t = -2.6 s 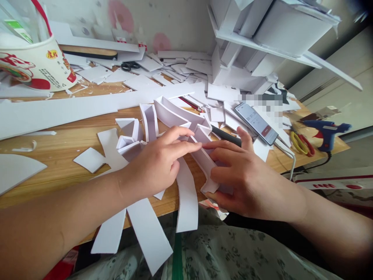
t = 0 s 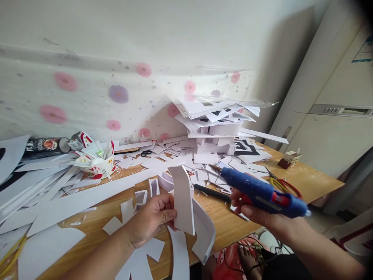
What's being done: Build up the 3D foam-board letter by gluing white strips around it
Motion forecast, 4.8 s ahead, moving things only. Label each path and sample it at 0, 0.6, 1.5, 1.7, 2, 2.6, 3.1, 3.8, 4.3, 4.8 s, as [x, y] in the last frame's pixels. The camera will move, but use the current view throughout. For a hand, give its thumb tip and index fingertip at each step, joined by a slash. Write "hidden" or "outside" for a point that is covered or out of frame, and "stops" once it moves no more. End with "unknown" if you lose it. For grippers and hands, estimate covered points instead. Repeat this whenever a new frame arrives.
blue hot glue gun: [262, 194] [242, 202] [242, 166] [242, 166] [245, 185] [242, 201] [247, 189] [256, 197] [257, 188] [250, 186]
curved white foam-board strip: [183, 198] [187, 212] [180, 193] [181, 193] [185, 201] [188, 214] [186, 209] stops
left hand: [180, 212]/[181, 209] [182, 224]/[185, 220] [178, 205]/[181, 198] [179, 205]/[183, 199] [182, 213]/[186, 208] [182, 226]/[185, 221] [182, 222]/[185, 217] [184, 219]/[188, 214] [185, 220]/[190, 213] [181, 220]/[186, 213]
right hand: [238, 208]/[234, 198] [224, 209]/[227, 215] [245, 194]/[237, 178] [244, 192]/[236, 181] [234, 202]/[229, 199] [226, 209]/[236, 217] [234, 204]/[230, 203] [258, 231]/[244, 215] [262, 220]/[242, 204] [248, 210]/[229, 186]

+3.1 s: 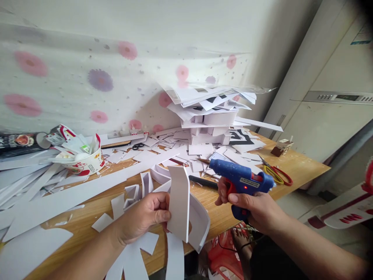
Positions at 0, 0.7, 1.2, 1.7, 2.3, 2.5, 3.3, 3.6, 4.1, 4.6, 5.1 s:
blue hot glue gun: [242, 179] [252, 187] [254, 178] [246, 176] [235, 177] [224, 188] [217, 189] [216, 189] [211, 188] [208, 188] [202, 186]
curved white foam-board strip: [179, 202] [178, 202] [178, 202] [178, 202] [165, 220] [178, 259] [192, 256] [190, 255] [196, 254] [208, 263] [211, 270]
left hand: [174, 216]/[178, 210] [176, 213]/[182, 207] [177, 213]/[184, 206] [174, 214]/[180, 206] [176, 224]/[178, 226] [183, 231]/[181, 232] [182, 236]/[187, 235] [182, 236]/[188, 238] [175, 223]/[183, 226] [177, 226]/[179, 230] [177, 234]/[178, 243]
right hand: [229, 196]/[225, 194] [254, 223]/[239, 206] [259, 212]/[238, 196] [244, 201]/[223, 177] [231, 198]/[210, 184] [224, 215]/[197, 196] [218, 214]/[197, 192] [213, 212]/[195, 190] [208, 212]/[191, 191] [201, 207]/[195, 194] [190, 205]/[186, 194]

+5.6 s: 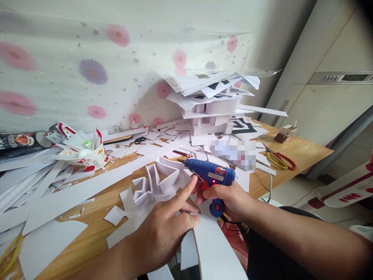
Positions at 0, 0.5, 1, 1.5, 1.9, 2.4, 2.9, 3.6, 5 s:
blue hot glue gun: [212, 174] [217, 175] [249, 162] [256, 173] [254, 175] [241, 179] [234, 171] [225, 176] [228, 178]
curved white foam-board strip: [214, 249] [212, 244] [158, 166] [149, 179] stops
left hand: [190, 223]/[197, 226] [187, 214]/[194, 219] [154, 172]/[150, 174] [225, 162]/[228, 168] [220, 164]/[224, 171] [205, 173]/[209, 179] [201, 171]/[205, 171] [195, 172]/[198, 176] [198, 172]/[204, 177]
right hand: [205, 194]/[198, 190] [219, 197]/[201, 200] [249, 179]/[223, 170] [251, 189]/[234, 197] [248, 194]/[234, 194] [236, 204]/[223, 201] [230, 188]/[210, 185] [220, 199]/[209, 197] [222, 204]/[207, 203]

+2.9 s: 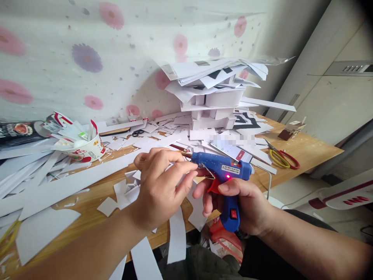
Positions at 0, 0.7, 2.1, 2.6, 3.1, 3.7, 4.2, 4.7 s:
blue hot glue gun: [226, 170] [215, 175] [218, 178] [216, 179] [229, 162] [217, 176] [217, 178] [221, 172]
left hand: [190, 168]/[194, 169] [184, 169]/[187, 174] [186, 169]/[193, 175] [182, 170]/[185, 177] [184, 169]/[185, 175] [186, 166]/[187, 173] [184, 169]/[188, 176] [183, 168]/[185, 174]
right hand: [219, 188]/[199, 184] [207, 200]/[195, 197] [209, 205]/[193, 203] [211, 208]/[196, 198] [220, 179]/[202, 183] [208, 201]/[192, 186] [205, 204]/[190, 189] [216, 195]/[194, 182]

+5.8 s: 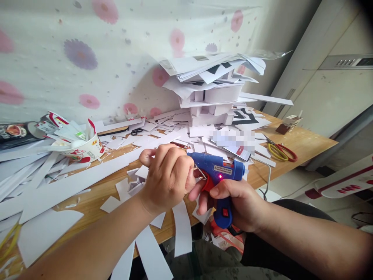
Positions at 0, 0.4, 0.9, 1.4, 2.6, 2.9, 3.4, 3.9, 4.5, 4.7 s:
blue hot glue gun: [219, 170] [221, 168] [216, 171] [228, 170] [213, 181] [214, 174] [219, 171] [215, 176] [219, 172] [217, 170]
left hand: [184, 166]/[188, 173] [187, 163]/[195, 164] [181, 167]/[187, 171] [195, 167]/[196, 173] [187, 173]/[186, 171] [188, 172]/[188, 173] [192, 164]/[192, 163] [182, 168]/[188, 172] [185, 166]/[192, 164] [185, 163]/[189, 169]
right hand: [214, 196]/[198, 191] [216, 193]/[200, 190] [212, 194]/[197, 189] [215, 195]/[200, 181] [200, 197]/[194, 181] [200, 196]/[195, 187] [203, 191]/[195, 185] [199, 195]/[195, 184] [201, 190]/[194, 185] [203, 191]/[192, 186]

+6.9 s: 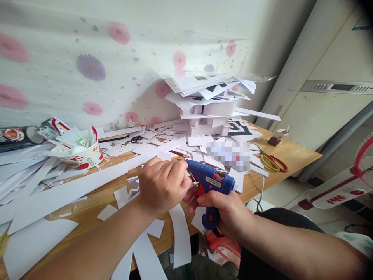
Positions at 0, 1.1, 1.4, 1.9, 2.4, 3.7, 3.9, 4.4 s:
blue hot glue gun: [210, 178] [213, 179] [212, 176] [220, 175] [218, 178] [217, 175] [216, 175] [213, 176]
left hand: [176, 169]/[180, 176] [181, 170]/[185, 179] [181, 172]/[186, 178] [198, 170]/[198, 178] [197, 173]/[196, 177] [199, 172]/[197, 177] [199, 171]/[196, 178] [194, 174]/[192, 181]
right hand: [199, 200]/[190, 190] [204, 200]/[196, 193] [202, 197]/[194, 188] [207, 194]/[198, 184] [202, 197]/[196, 184] [206, 194]/[198, 183] [205, 195]/[196, 185] [199, 199]/[194, 192]

